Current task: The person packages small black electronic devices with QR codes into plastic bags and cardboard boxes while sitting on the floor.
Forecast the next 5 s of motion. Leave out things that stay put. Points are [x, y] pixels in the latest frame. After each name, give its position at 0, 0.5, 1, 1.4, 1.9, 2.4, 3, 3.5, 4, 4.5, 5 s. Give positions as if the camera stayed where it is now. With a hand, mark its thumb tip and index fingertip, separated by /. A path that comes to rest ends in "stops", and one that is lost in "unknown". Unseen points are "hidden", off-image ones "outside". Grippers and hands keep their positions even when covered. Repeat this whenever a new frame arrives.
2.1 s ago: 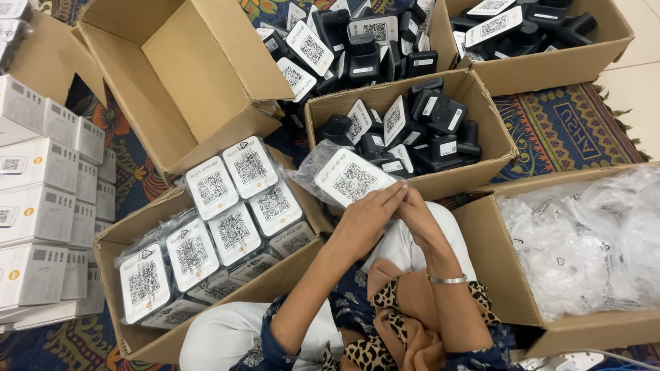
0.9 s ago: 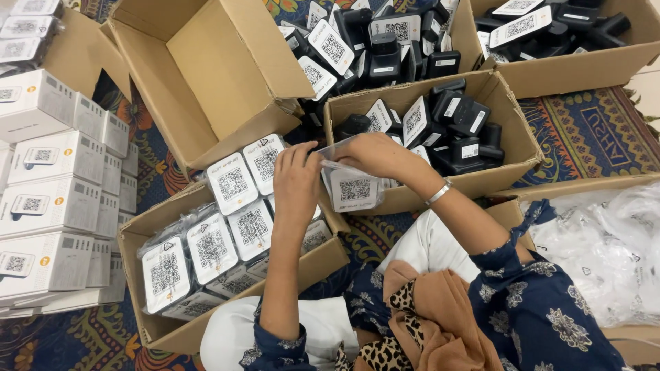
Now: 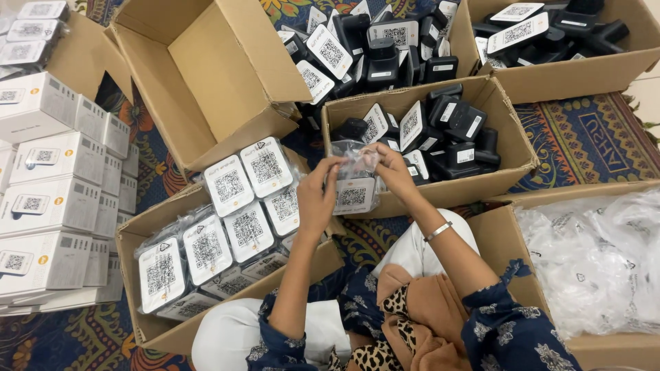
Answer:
bagged QR code device: [352, 192] [356, 190] [309, 163] [194, 207] [208, 196] [198, 201] stops
clear plastic bag: hidden hidden hidden hidden hidden hidden [542, 227] [492, 187] [363, 173] [396, 169] [391, 192]
left hand: [338, 168]/[340, 158] [362, 187]/[352, 162] [285, 168]/[286, 172] [195, 223]/[196, 222] [214, 212]/[194, 222] [303, 177]/[298, 157] [528, 218]/[533, 200] [475, 186]/[469, 165] [315, 152]/[328, 159] [344, 154]/[319, 143] [376, 168]/[364, 163]
right hand: [365, 159]/[360, 154] [359, 161]/[366, 149] [349, 151]/[360, 139] [206, 238]/[199, 198] [230, 216]/[215, 197] [288, 214]/[285, 197] [525, 232]/[549, 223] [518, 191]/[517, 192] [441, 197]/[445, 177] [426, 204]/[424, 189] [421, 225]/[417, 207]

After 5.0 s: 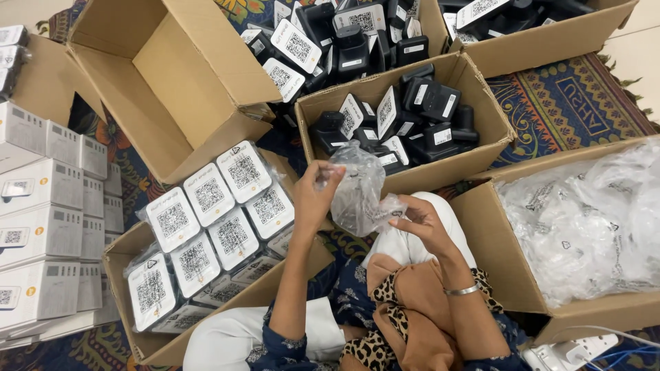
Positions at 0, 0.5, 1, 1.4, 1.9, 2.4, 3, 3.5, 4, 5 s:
clear plastic bag: [359, 191] [348, 175] [354, 179] [348, 176] [331, 163] [312, 157] [334, 172] [327, 161] [317, 175] [280, 148]
black QR code device: [393, 114] [393, 114] [393, 114] [393, 114] [393, 114] [393, 114] [393, 114] [393, 114] [393, 114] [409, 154]
left hand: [339, 169]/[328, 164] [278, 159]/[280, 136] [295, 167]/[301, 145] [287, 165]/[294, 146] [269, 167]/[271, 144] [244, 169]/[238, 146] [304, 181]/[291, 161] [308, 199]/[319, 177] [287, 186]/[297, 181] [228, 172]/[212, 153]
right hand: [394, 220]/[388, 203] [427, 194]/[429, 188] [423, 186]/[420, 183] [448, 177]/[431, 175] [387, 173]/[389, 169] [388, 159]/[388, 163] [359, 174]/[354, 167] [352, 157]/[345, 146] [353, 139]/[357, 127] [426, 164]/[420, 159]

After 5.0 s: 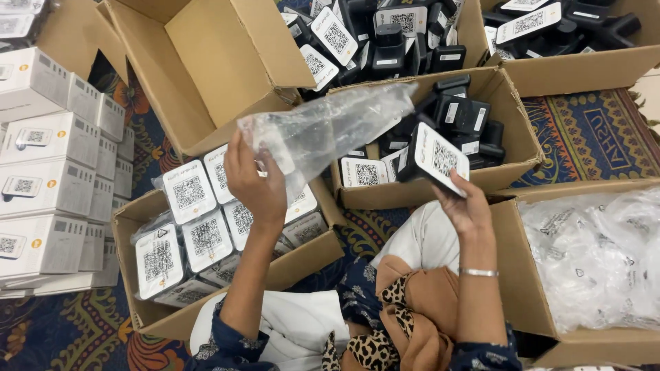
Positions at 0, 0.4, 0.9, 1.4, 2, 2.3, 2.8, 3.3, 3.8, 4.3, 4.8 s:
clear plastic bag: [320, 134] [283, 131] [337, 185] [340, 173] [366, 182] [378, 168] [364, 169] [360, 165] [369, 177] [351, 174] [185, 185]
black QR code device: [435, 160] [410, 173] [391, 195] [366, 181] [359, 182] [375, 183] [366, 184] [365, 181] [369, 185] [351, 171] [183, 183]
left hand: [265, 151]/[253, 129] [275, 156]/[278, 126] [343, 176]/[357, 149] [368, 221]/[387, 186] [401, 217]/[419, 178] [358, 178]/[377, 137] [333, 139]/[335, 128] [327, 133]/[322, 135] [375, 182]/[364, 153] [337, 160]/[326, 153] [183, 204]/[183, 196]
right hand: [455, 172]/[448, 166] [438, 179]/[421, 180] [428, 186]/[405, 173] [393, 201]/[385, 192] [379, 187]/[388, 174] [380, 157]/[379, 151] [371, 153]/[373, 148] [390, 139]/[394, 135] [374, 153]/[370, 135] [371, 143]/[380, 137] [208, 228]/[207, 179]

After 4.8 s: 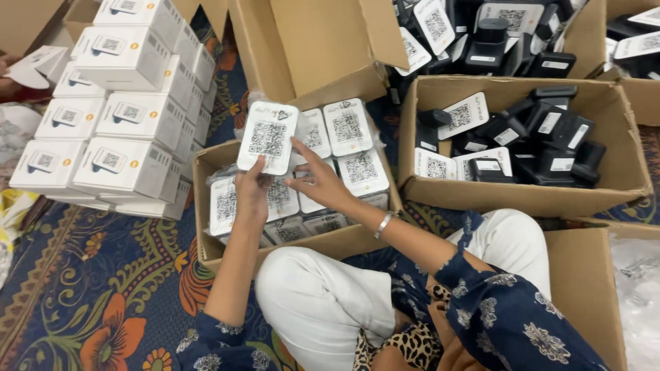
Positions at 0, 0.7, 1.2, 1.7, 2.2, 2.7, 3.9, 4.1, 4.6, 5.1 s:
clear plastic bag: [268, 140] [227, 154] [232, 163] [223, 165] stops
black QR code device: [268, 138] [227, 154] [232, 163] [223, 165] stops
clear plastic bag: hidden hidden hidden hidden [634, 262] [612, 266] [508, 206] [484, 193] [503, 183] [487, 177]
crumpled clear plastic bag: hidden hidden hidden hidden hidden hidden hidden [451, 194] [418, 217] [416, 239]
left hand: [263, 158]/[262, 151] [229, 169]/[235, 173] [239, 183]/[218, 193] [337, 158]/[318, 132] [582, 219]/[590, 193] [627, 274]/[644, 255] [485, 198]/[480, 185] [461, 168]/[453, 173] [444, 181]/[432, 175] [435, 147]/[434, 158]
right hand: [287, 184]/[293, 138] [252, 189]/[236, 156] [273, 183]/[243, 164] [339, 195]/[335, 172] [639, 252]/[648, 245] [630, 278]/outside [527, 217]/[531, 197] [496, 218]/[529, 188] [515, 210]/[502, 213] [560, 215]/[545, 208]

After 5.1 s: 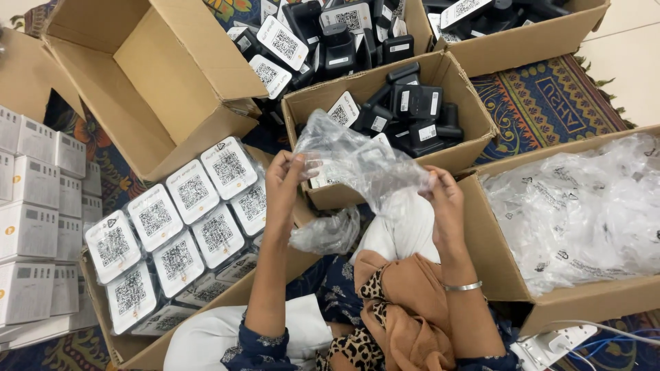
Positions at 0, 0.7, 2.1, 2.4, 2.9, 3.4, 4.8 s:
clear plastic bag: [359, 165] [358, 190] [310, 202] [290, 191] [278, 180] [262, 184] [272, 183]
black QR code device: [331, 172] [331, 172] [331, 172] [331, 172] [331, 172] [334, 173] [336, 139]
left hand: [302, 156]/[306, 165] [309, 189]/[310, 168] [259, 182]/[253, 170] [290, 187]/[240, 161] [298, 204]/[300, 185] [279, 194]/[280, 168] [268, 194]/[262, 172]
right hand: [428, 175]/[418, 173] [431, 204]/[409, 193] [364, 194]/[356, 165] [342, 183]/[327, 159] [338, 174]/[312, 176] [322, 162]/[327, 142] [336, 132]/[341, 133]

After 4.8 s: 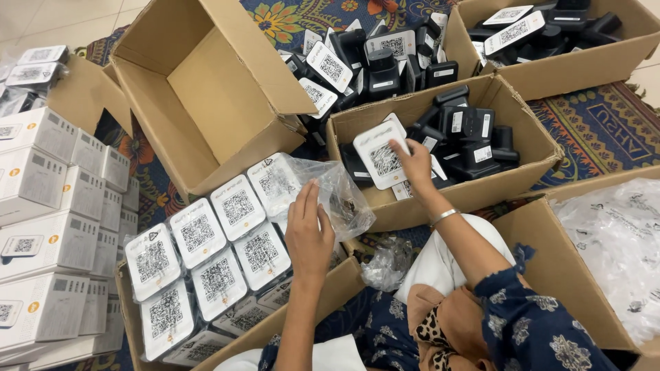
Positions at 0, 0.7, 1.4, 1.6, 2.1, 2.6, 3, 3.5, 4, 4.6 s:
clear plastic bag: [325, 196] [327, 198] [359, 196] [363, 206] [375, 201] [410, 214] [397, 183] [388, 182] [394, 181] [381, 179]
black QR code device: [385, 154] [401, 189] [411, 220] [410, 223] [388, 210] [388, 212] [380, 202] [384, 199] [391, 204] [383, 203]
left hand: [319, 208]/[315, 183] [317, 209]/[316, 182] [373, 211]/[396, 175] [384, 221]/[409, 180] [442, 248]/[458, 211] [472, 277]/[497, 226] [430, 207]/[458, 164] [357, 161]/[372, 141] [355, 152]/[353, 145] [337, 151]/[334, 149]
right hand: [386, 146]/[390, 148] [407, 212]/[422, 184] [461, 205]/[446, 198] [451, 213]/[443, 203] [433, 225]/[421, 218] [425, 231]/[422, 214] [400, 180]/[391, 171] [375, 182]/[373, 160] [421, 170]/[416, 169] [407, 143]/[411, 135]

